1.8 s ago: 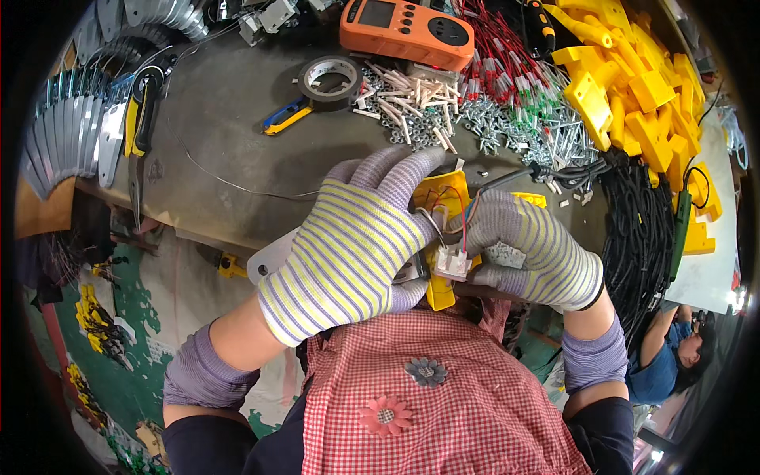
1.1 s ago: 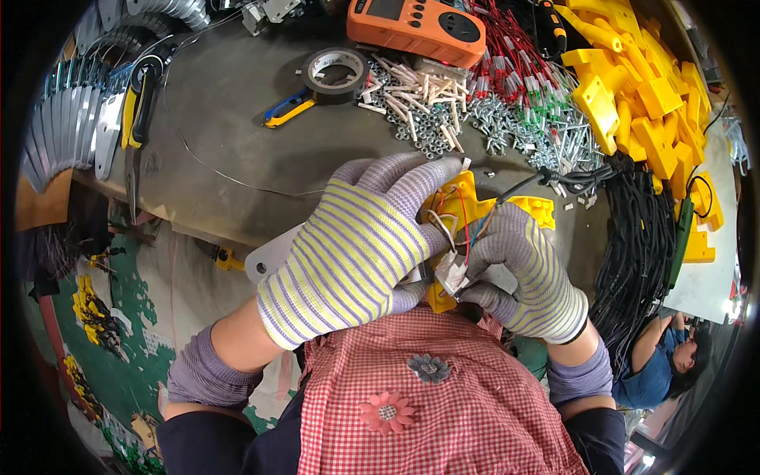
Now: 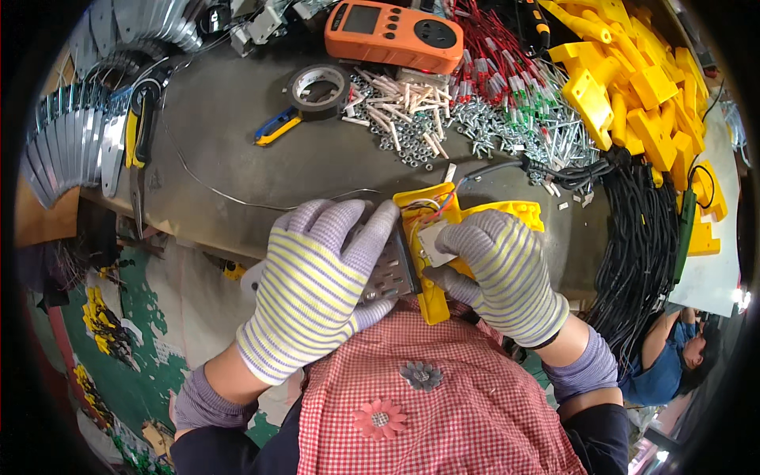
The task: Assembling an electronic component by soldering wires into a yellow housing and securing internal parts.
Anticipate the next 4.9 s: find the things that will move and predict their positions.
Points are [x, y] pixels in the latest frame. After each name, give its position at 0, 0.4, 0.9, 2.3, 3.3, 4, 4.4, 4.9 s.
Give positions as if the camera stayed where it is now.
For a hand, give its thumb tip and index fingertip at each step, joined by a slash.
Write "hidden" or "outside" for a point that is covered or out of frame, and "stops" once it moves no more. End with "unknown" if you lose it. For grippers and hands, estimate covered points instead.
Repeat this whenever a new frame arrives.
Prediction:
yellow housing half with metal heating plate: [427, 246] [432, 241] [425, 241] [452, 227] [462, 265] [466, 263] stops
white square wired thermostat: [436, 242] [437, 240] [428, 241] [408, 218] hidden hidden hidden hidden
green electric screwdriver: [684, 232] [684, 232] [684, 232] [684, 232] [711, 245] [647, 218] [680, 250] [641, 354]
left hand: [378, 300]/[391, 205] [377, 303]/[379, 213] [367, 299]/[375, 217] [384, 268]/[417, 229] [448, 265]/[435, 195] [464, 261]/[444, 199] [453, 260]/[445, 202] [468, 259]/[452, 198]
right hand: [440, 276]/[440, 239] [440, 270]/[448, 247] [428, 282]/[443, 261] [500, 239]/[523, 196] [715, 253]/[712, 240] [642, 217]/[593, 133] [685, 346]/[709, 220] [643, 439]/[698, 403]

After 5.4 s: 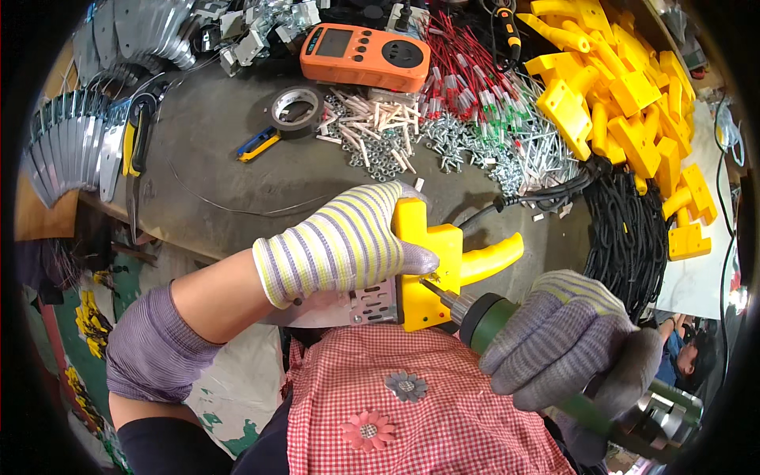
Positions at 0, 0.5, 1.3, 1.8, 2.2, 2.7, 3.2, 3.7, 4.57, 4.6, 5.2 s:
yellow housing half with metal heating plate: [427, 273] [431, 270] [432, 261] [438, 279] [438, 279] [438, 279] [429, 263] [435, 260] [436, 332] [438, 330] [421, 272]
white square wired thermostat: hidden hidden hidden hidden hidden hidden hidden hidden [432, 308] [432, 304] [418, 275]
green electric screwdriver: [570, 374] [548, 412] [618, 241] [633, 302] [637, 311] [627, 330] [636, 283] [650, 269] [677, 233] stops
small silver screw: hidden hidden hidden [489, 207] [487, 221] [469, 254] [443, 270] hidden hidden hidden hidden
left hand: [430, 266]/[417, 210] [435, 265]/[420, 219] [422, 238]/[422, 178] [473, 216]/[473, 199] [465, 227]/[480, 210] [440, 262]/[473, 208] [391, 316]/[399, 212] [393, 312]/[401, 211] [343, 331]/[368, 295] [345, 339]/[374, 308] [351, 298]/[370, 212]
right hand: [633, 389]/[558, 400] [587, 441]/[538, 434] [620, 285]/[629, 164] [662, 397]/[714, 276] [667, 403]/[709, 299] [657, 425]/[719, 309] [653, 342]/[533, 282] [606, 346]/[544, 214] [656, 211]/[664, 198] [646, 192]/[647, 178] [477, 294]/[500, 247]

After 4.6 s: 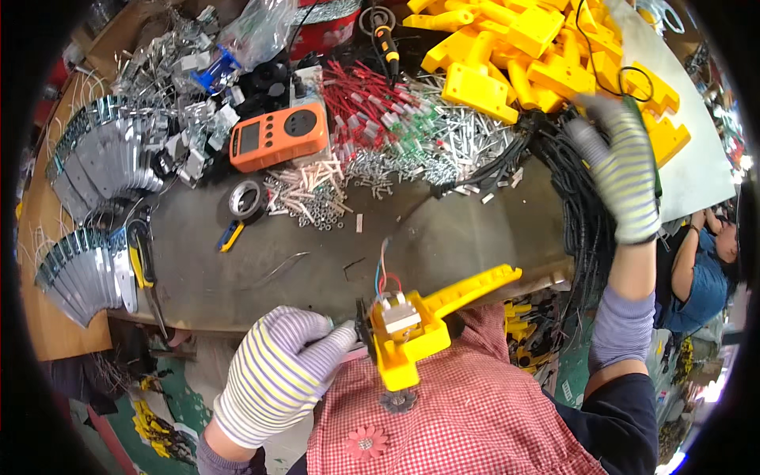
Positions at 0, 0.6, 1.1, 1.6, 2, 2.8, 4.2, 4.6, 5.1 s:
yellow housing half with metal heating plate: [406, 335] [386, 291] [391, 296] [392, 288] [362, 289] [386, 277] [376, 280] [367, 284] [335, 317]
white square wired thermostat: [399, 315] [390, 294] [402, 311] [400, 302] [363, 297] hidden hidden hidden hidden
black power cord: [493, 172] [493, 172] [493, 172] [493, 172] [468, 202] [518, 201] [516, 210] stops
left hand: [338, 363]/[346, 331] [345, 331]/[331, 257] [335, 321]/[366, 275] [331, 321]/[353, 263] [336, 341]/[312, 257] [376, 298]/[386, 285] [391, 311]/[382, 298] [394, 319]/[372, 290] [391, 330]/[368, 297]
right hand: [582, 122]/[580, 108] [446, 293]/[454, 244] [405, 296]/[392, 255] [390, 277]/[385, 242] [478, 214]/[465, 190] [479, 266]/[476, 252] [421, 259]/[419, 244] [393, 274]/[374, 241] [348, 304]/[331, 289]

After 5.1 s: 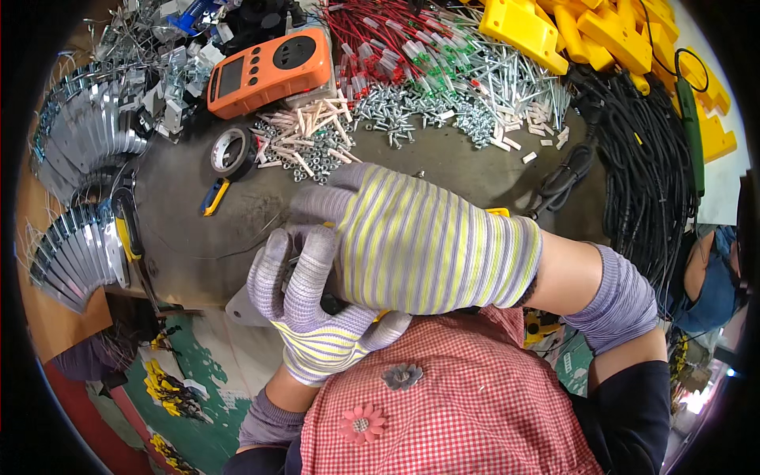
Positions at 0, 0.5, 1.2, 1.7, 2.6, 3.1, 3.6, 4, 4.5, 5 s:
yellow housing half with metal heating plate: [338, 297] [346, 278] [374, 253] [375, 251] [372, 258] [347, 287] [344, 265] [337, 267] [327, 268] [327, 268]
yellow housing cover with handle: [522, 28] [522, 28] [522, 28] [531, 20] [501, 299] [393, 264] [377, 249] [363, 255] [352, 251] [356, 248]
left hand: [406, 310]/[380, 269] [408, 303]/[385, 281] [387, 301]/[388, 277] [393, 295]/[399, 268] [403, 299]/[394, 260] [427, 340]/[403, 252] [384, 317]/[386, 228] [391, 321]/[370, 221] [411, 352]/[370, 232] [454, 282]/[436, 177]
right hand: [354, 280]/[334, 261] [366, 286]/[347, 267] [504, 93]/[489, 75] [555, 8]/outside [460, 291]/[477, 207] [426, 233]/[416, 198] [426, 209]/[429, 198] [405, 185]/[423, 179] [372, 200]/[380, 178] [534, 99]/[529, 91]

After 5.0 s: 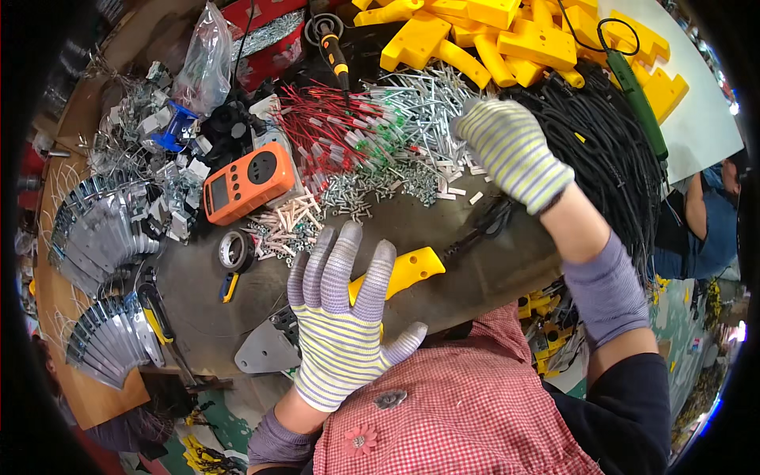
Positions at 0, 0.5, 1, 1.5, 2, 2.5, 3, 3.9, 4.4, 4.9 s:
bunch of silver screws: hidden hidden [329, 245] [346, 240] [338, 237] [331, 235] [324, 232] [287, 274] [300, 291] [316, 310]
left hand: [423, 322]/[384, 246] [415, 324]/[385, 254] [335, 256]/[334, 232] [330, 250]/[344, 241] [354, 263]/[368, 245] [344, 263]/[374, 236] [331, 236]/[332, 222] [281, 286]/[274, 269] [297, 295]/[301, 282] [314, 320]/[303, 311]
right hand: [469, 139]/[464, 133] [428, 158]/[428, 157] [374, 272]/[378, 245] [406, 322]/[396, 309] [392, 359]/[376, 347] [350, 217]/[346, 203] [389, 201]/[379, 187] [371, 336]/[360, 321] [358, 303]/[337, 263] [327, 284]/[311, 246]

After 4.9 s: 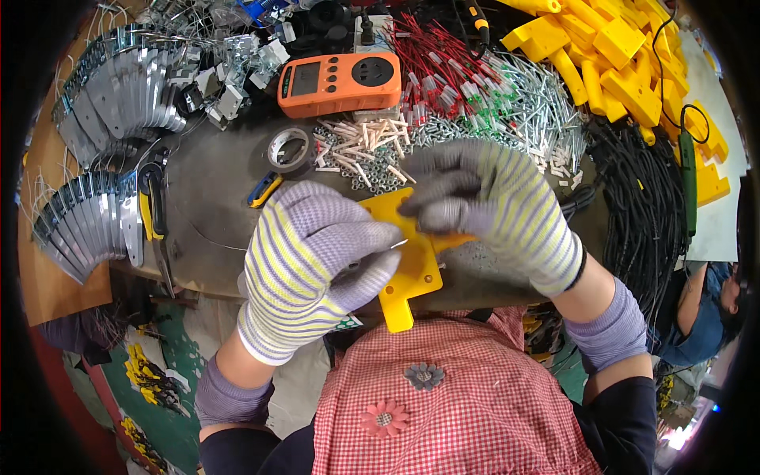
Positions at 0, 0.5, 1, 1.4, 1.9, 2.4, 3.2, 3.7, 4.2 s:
yellow housing half with metal heating plate: [366, 259] [366, 259] [366, 259] [366, 259] [366, 259] [366, 259] [364, 253] [381, 268] [376, 255]
yellow housing cover with handle: [407, 249] [407, 249] [407, 249] [407, 249] [407, 249] [407, 249] [409, 242] [422, 238] [416, 240]
bunch of silver screws: [395, 245] hidden hidden hidden [413, 179] [389, 200] hidden hidden hidden
short silver screw: hidden hidden hidden [513, 209] [511, 215] [503, 233] [503, 233] hidden hidden
left hand: [382, 257]/[384, 241] [381, 304]/[388, 285] [384, 314]/[401, 291] [373, 211]/[392, 187] [391, 203]/[410, 189] [379, 208]/[389, 191] [465, 255]/[463, 217] [457, 253]/[472, 208] [475, 250]/[487, 209]
right hand: [422, 219]/[406, 174] [416, 199]/[390, 157] [412, 196]/[388, 151] [519, 217]/[521, 146] [501, 253]/[495, 224] [434, 161]/[422, 150] [486, 217]/[468, 164] [539, 214]/[553, 159] [692, 199]/[710, 183]

